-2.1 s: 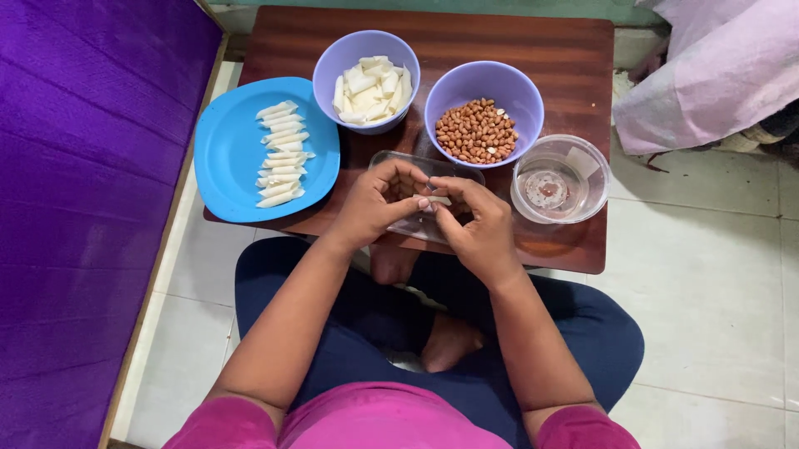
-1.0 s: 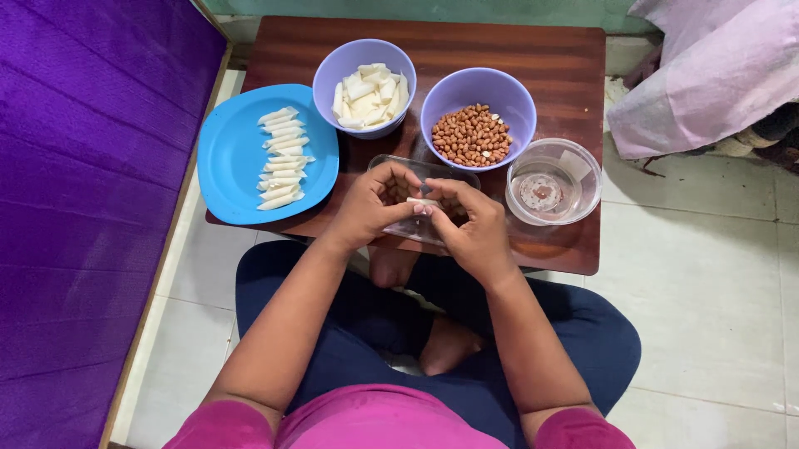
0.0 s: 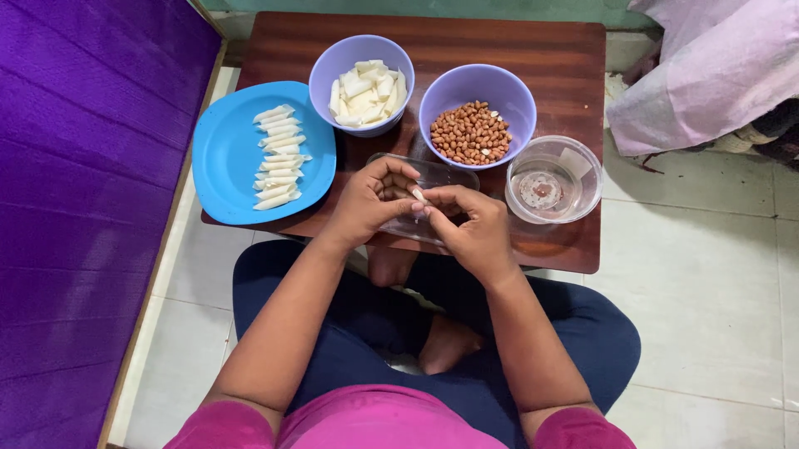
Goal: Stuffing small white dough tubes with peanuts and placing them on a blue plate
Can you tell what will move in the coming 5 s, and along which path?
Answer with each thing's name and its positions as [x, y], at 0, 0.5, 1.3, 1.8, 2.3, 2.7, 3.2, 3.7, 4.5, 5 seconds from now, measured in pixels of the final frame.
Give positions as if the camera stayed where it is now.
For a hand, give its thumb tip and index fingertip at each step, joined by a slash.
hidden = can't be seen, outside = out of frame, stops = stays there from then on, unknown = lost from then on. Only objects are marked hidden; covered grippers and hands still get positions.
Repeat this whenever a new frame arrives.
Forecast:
right hand: [422, 206]/[420, 192] [422, 206]/[422, 190] [427, 210]/[431, 171] [431, 219]/[434, 227] [426, 219]/[441, 238] [424, 217]/[433, 231] [427, 216]/[428, 212] [424, 213]/[428, 216] [419, 210]/[417, 192] [428, 203]/[425, 192]

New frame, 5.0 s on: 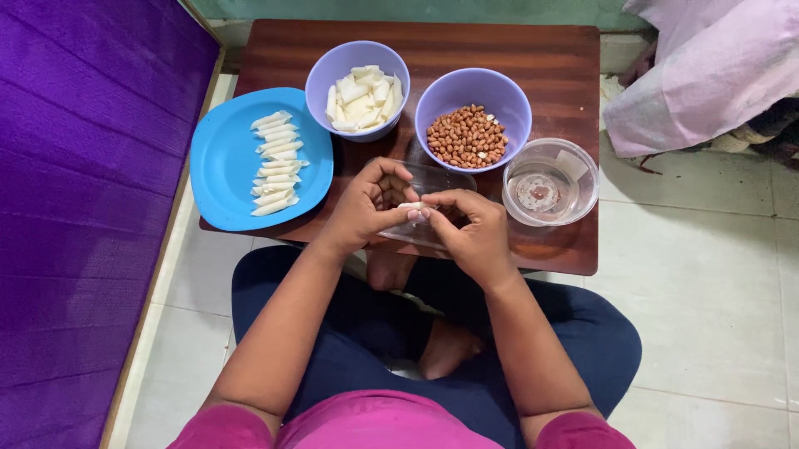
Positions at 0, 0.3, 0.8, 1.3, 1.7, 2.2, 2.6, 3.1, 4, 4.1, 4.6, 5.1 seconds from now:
left hand: [419, 215]/[410, 176] [419, 215]/[411, 179] [418, 212]/[411, 177] [420, 210]/[413, 179] [421, 210]/[416, 186] [422, 214]/[421, 190] stops

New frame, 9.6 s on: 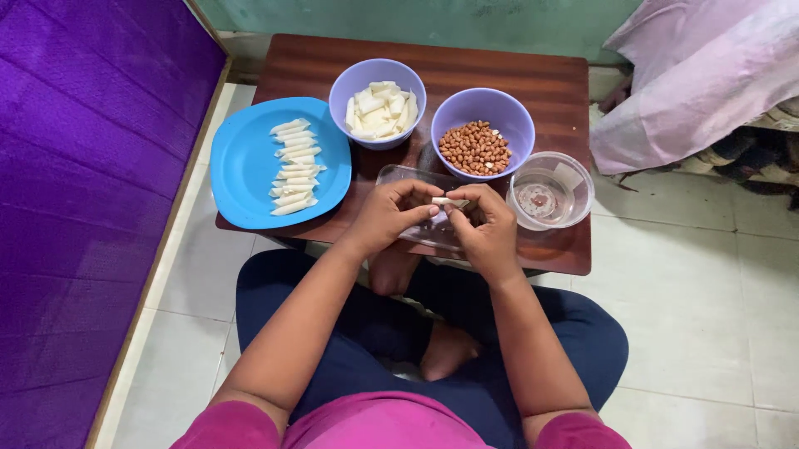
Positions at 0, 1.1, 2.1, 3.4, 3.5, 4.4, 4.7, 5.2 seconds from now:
small white dough tube: [448, 201] [446, 204] [433, 205] [426, 216] [427, 216] [435, 217] stops
left hand: [440, 211]/[441, 190] [424, 212]/[426, 199] [424, 210]/[427, 196] [416, 221]/[419, 210] [416, 222]/[421, 209] [425, 226]/[427, 210] stops
right hand: [450, 206]/[449, 197] [446, 204]/[445, 199] [436, 208]/[437, 200] [430, 220]/[427, 204] [430, 221]/[429, 207] stops

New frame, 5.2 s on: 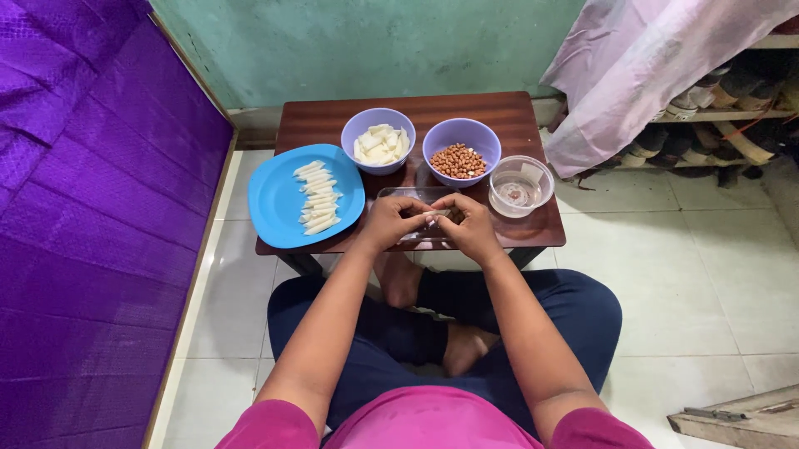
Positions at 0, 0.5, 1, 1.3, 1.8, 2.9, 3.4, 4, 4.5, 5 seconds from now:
left hand: [432, 217]/[433, 207] [430, 217]/[431, 207] [428, 217]/[430, 208] [429, 217]/[431, 208] [428, 217]/[430, 210] [429, 219]/[430, 214] [427, 219]/[427, 211] [429, 214]/[431, 207] [424, 232]/[427, 223] [434, 229]/[436, 216]

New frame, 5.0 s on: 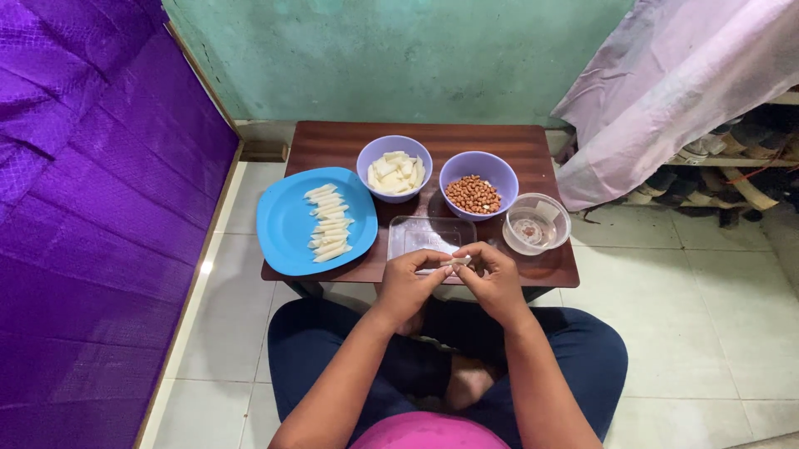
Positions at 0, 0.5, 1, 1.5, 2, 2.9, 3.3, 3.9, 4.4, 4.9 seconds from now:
small white dough tube: [456, 261] [457, 261] [457, 264] [456, 263] [454, 263] [440, 265] [407, 268] [375, 271] [366, 266] [329, 258]
left hand: [450, 270]/[453, 256] [452, 269]/[451, 258] [452, 270]/[452, 259] [449, 270]/[448, 258] [450, 271]/[446, 252] [439, 271]/[438, 260] [401, 272]/[401, 264] [367, 273]/[368, 266] [342, 272]/[339, 265] [311, 267]/[304, 255]
right hand: [454, 268]/[453, 255] [451, 270]/[449, 254] [452, 272]/[453, 258] [452, 270]/[453, 252] [453, 267]/[455, 252] [441, 267]/[442, 254] [406, 272]/[405, 260] [372, 275]/[369, 264] [365, 270]/[363, 260] [349, 253]/[344, 244]

